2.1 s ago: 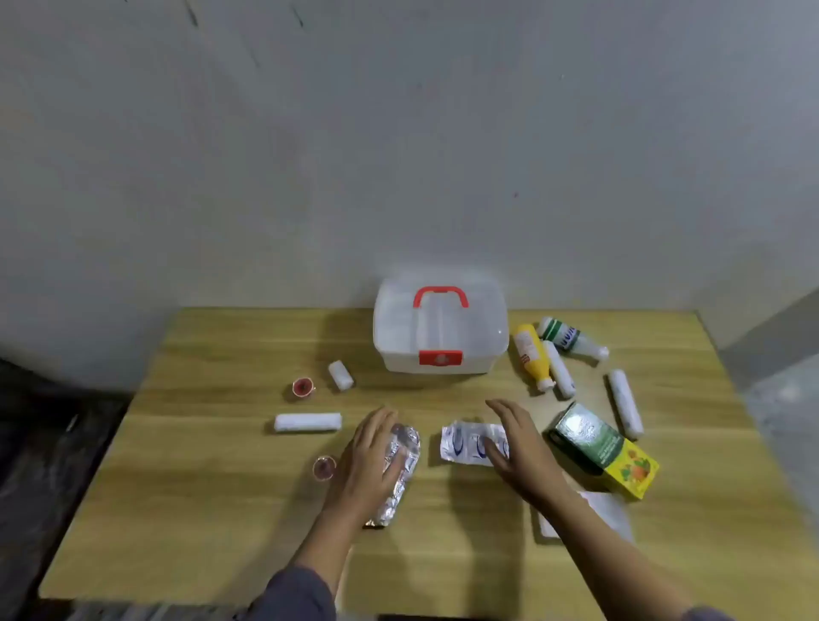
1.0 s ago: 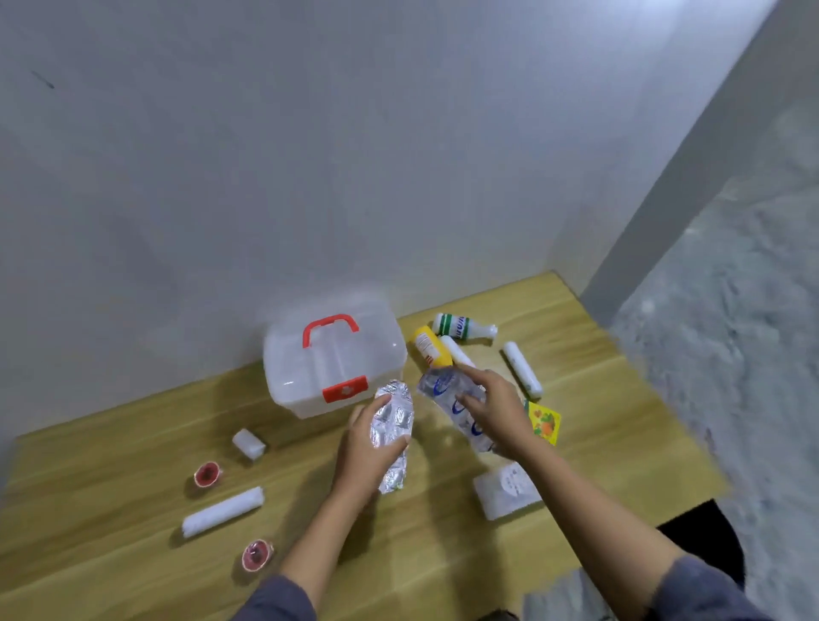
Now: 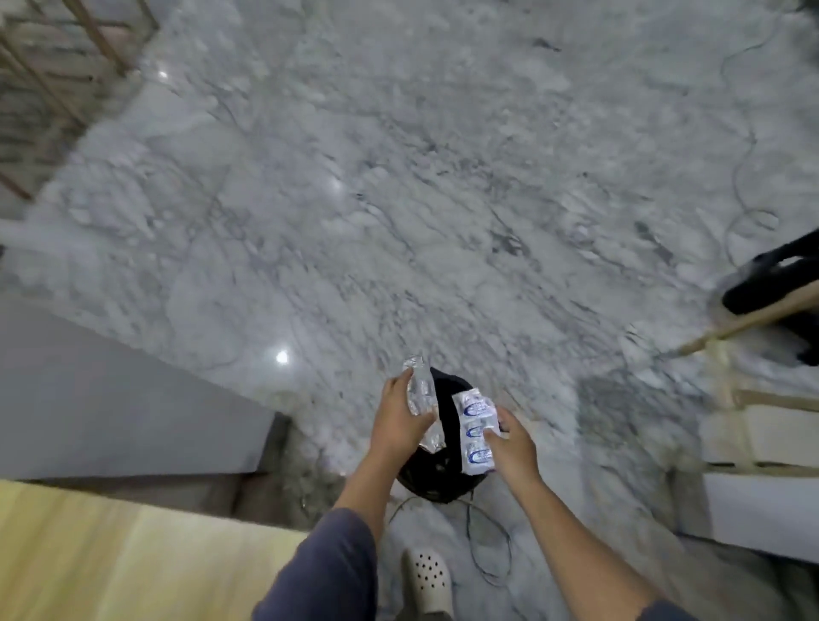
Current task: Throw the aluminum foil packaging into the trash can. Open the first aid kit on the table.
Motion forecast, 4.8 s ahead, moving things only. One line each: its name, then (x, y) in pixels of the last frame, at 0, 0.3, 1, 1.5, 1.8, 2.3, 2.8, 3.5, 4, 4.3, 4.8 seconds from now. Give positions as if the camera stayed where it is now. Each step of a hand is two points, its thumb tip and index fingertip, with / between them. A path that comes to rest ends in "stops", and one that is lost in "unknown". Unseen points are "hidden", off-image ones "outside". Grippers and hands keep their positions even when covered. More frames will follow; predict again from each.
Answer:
silver foil packaging: (424, 402) (428, 422) hidden hidden hidden hidden hidden hidden hidden hidden hidden
blue-printed foil packaging: (476, 431) (470, 427) (443, 444) hidden hidden hidden hidden hidden hidden hidden hidden
left hand: (434, 414)/(412, 370) (435, 432)/(418, 398) (407, 416)/(378, 376) outside outside unknown
right hand: (488, 434)/(490, 407) (480, 428)/(482, 411) (455, 406)/(472, 376) outside/(95, 565) outside outside outside unknown

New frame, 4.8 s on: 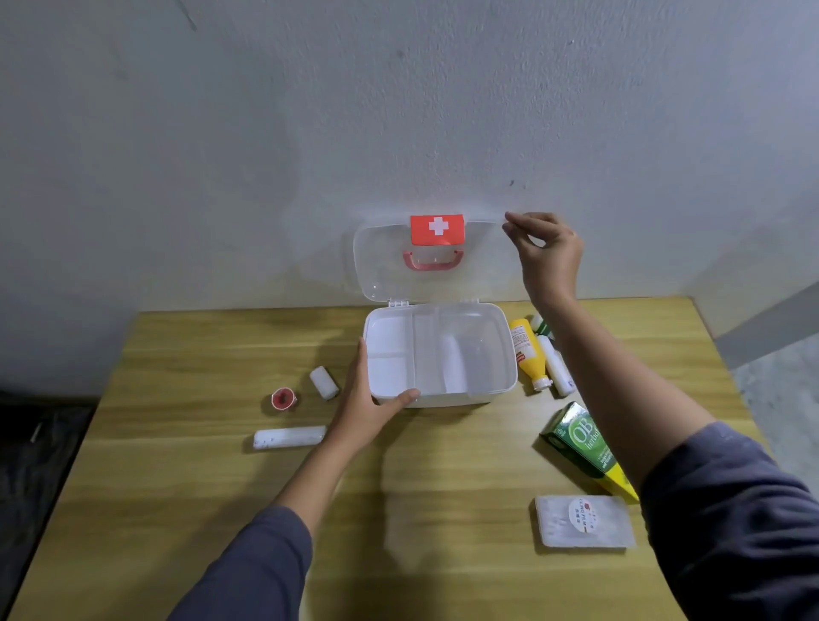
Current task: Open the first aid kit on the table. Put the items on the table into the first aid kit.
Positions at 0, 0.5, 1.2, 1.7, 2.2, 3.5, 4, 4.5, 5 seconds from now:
green and yellow medicine box: (589, 448) (589, 448) (567, 390) (459, 336) (467, 345) (456, 356) (453, 349) (449, 362) (449, 362)
right hand: (507, 225)/(510, 215) (523, 246)/(525, 233) (554, 409)/(575, 363) (453, 354)/(453, 302) (467, 365)/(467, 311) (468, 369)/(459, 333) (452, 354)/(470, 323) (455, 344)/(472, 325) (544, 551)/(555, 481)

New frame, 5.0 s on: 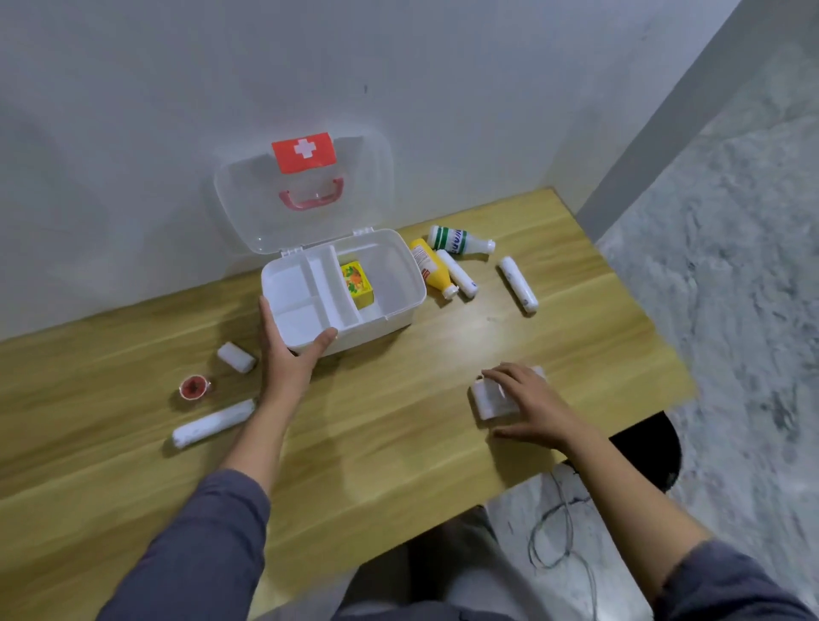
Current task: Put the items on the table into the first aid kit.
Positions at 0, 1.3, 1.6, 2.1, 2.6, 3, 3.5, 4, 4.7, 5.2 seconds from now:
flat clear plastic case with round label: (503, 394) (360, 263) (358, 269) stops
yellow bottle with white cap: (431, 266) (431, 266) (431, 266) (431, 266) (431, 266) (431, 266) (426, 253) (437, 240) (362, 293) (359, 296)
right hand: (487, 427)/(482, 370) (353, 280)/(350, 240) (364, 271)/(377, 245) (348, 276)/(364, 247) (348, 271)/(368, 261) (347, 274)/(363, 268) (429, 271)/(439, 259) (434, 260)/(438, 254) (387, 283)/(381, 294) (350, 284)/(343, 265)

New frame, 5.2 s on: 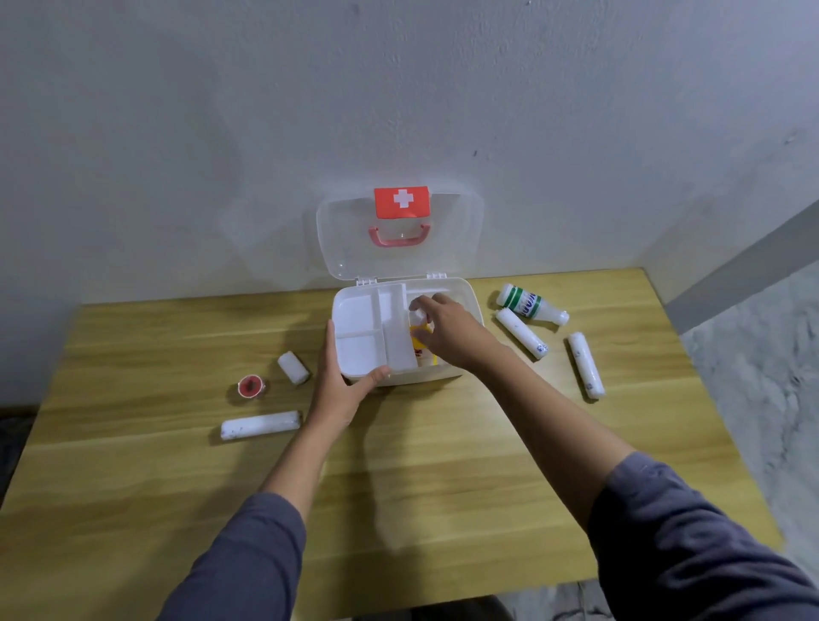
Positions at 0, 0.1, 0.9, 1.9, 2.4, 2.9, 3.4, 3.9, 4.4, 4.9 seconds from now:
white bottle with green label: (531, 305) (531, 305) (524, 299) (464, 337) (450, 346) stops
long white bandage roll: (522, 333) (522, 333) (522, 333) (522, 333) (522, 333) (522, 333) (511, 313) (500, 321) (459, 314) (454, 326)
long white bandage roll: (586, 365) (586, 365) (586, 365) (586, 365) (586, 365) (585, 357) (530, 303) (505, 312) (469, 317) (473, 341)
right hand: (414, 328)/(412, 307) (417, 329)/(414, 312) (524, 302)/(532, 283) (465, 344)/(473, 320) (456, 346)/(452, 333) (565, 363)/(594, 347) (503, 325)/(532, 301) (497, 328)/(507, 310) (458, 325)/(452, 298) (478, 314)/(479, 290)

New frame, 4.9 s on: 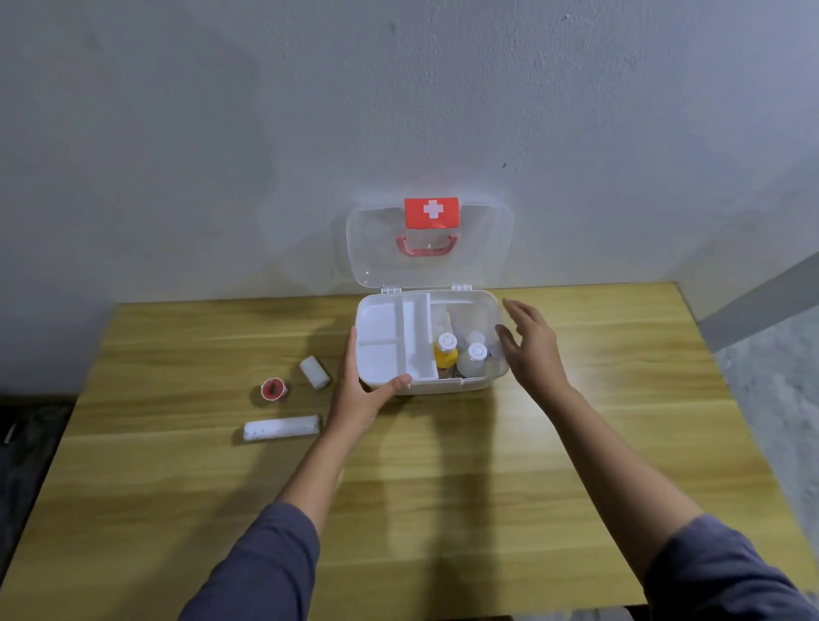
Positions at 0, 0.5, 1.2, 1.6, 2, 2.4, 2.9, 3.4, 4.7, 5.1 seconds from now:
long white bandage roll: (282, 428) (282, 428) (309, 386) (329, 373) (337, 375) (336, 356) (392, 354) (420, 320) (415, 337) (415, 337)
short white bandage roll: (315, 373) (315, 373) (309, 355) (333, 360) (334, 363) (328, 340) hidden hidden (385, 365) (385, 365)
small red tape roll: hidden (306, 479) (306, 479) (306, 479) (306, 479) (306, 479) (306, 479) (306, 479) hidden (293, 416)
left hand: (413, 376)/(358, 325) (324, 427)/(283, 377) (337, 385)/(329, 341) (330, 381)/(326, 353) (339, 383)/(335, 358) (345, 359)/(321, 325) (394, 362)/(380, 331) (429, 321)/(405, 301) (334, 434)/(299, 411) (312, 399)/(263, 388)
right hand: (501, 326)/(503, 302) (505, 328)/(496, 313) (505, 329)/(493, 320) stops

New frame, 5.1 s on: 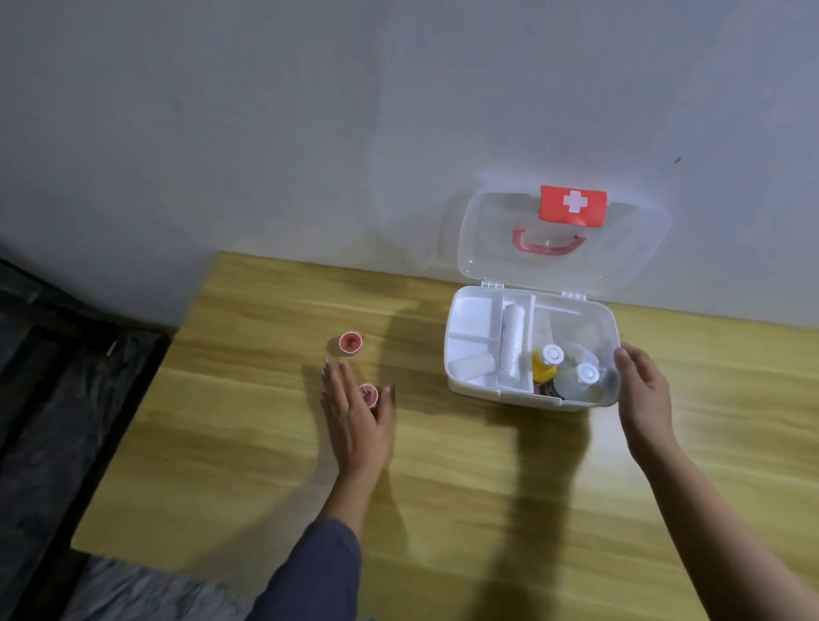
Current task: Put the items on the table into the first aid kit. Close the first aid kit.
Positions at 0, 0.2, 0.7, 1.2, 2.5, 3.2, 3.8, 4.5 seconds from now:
first aid kit with clear lid and red handle: (535, 319) (535, 319) (535, 319) (535, 319) (535, 319) (541, 321) (539, 341) (537, 344)
small red tape roll: (351, 342) (354, 340) (354, 327) (466, 294) (499, 303) stops
small red tape roll: (367, 396) (366, 359) (360, 342) (461, 317) (475, 311) stops
left hand: (388, 382)/(341, 360) (384, 343)/(341, 320) (368, 336)/(359, 312) (477, 306)/(477, 271) (468, 326)/(470, 303) (497, 389)/(467, 317) (499, 387)/(458, 333) (495, 386)/(450, 327)
right hand: (619, 351)/(609, 342) (618, 350)/(609, 340) (619, 349)/(607, 341) (619, 350)/(604, 343) (625, 348)/(611, 337) (574, 218)/(572, 198) (560, 384)/(551, 368) (536, 393)/(553, 354)

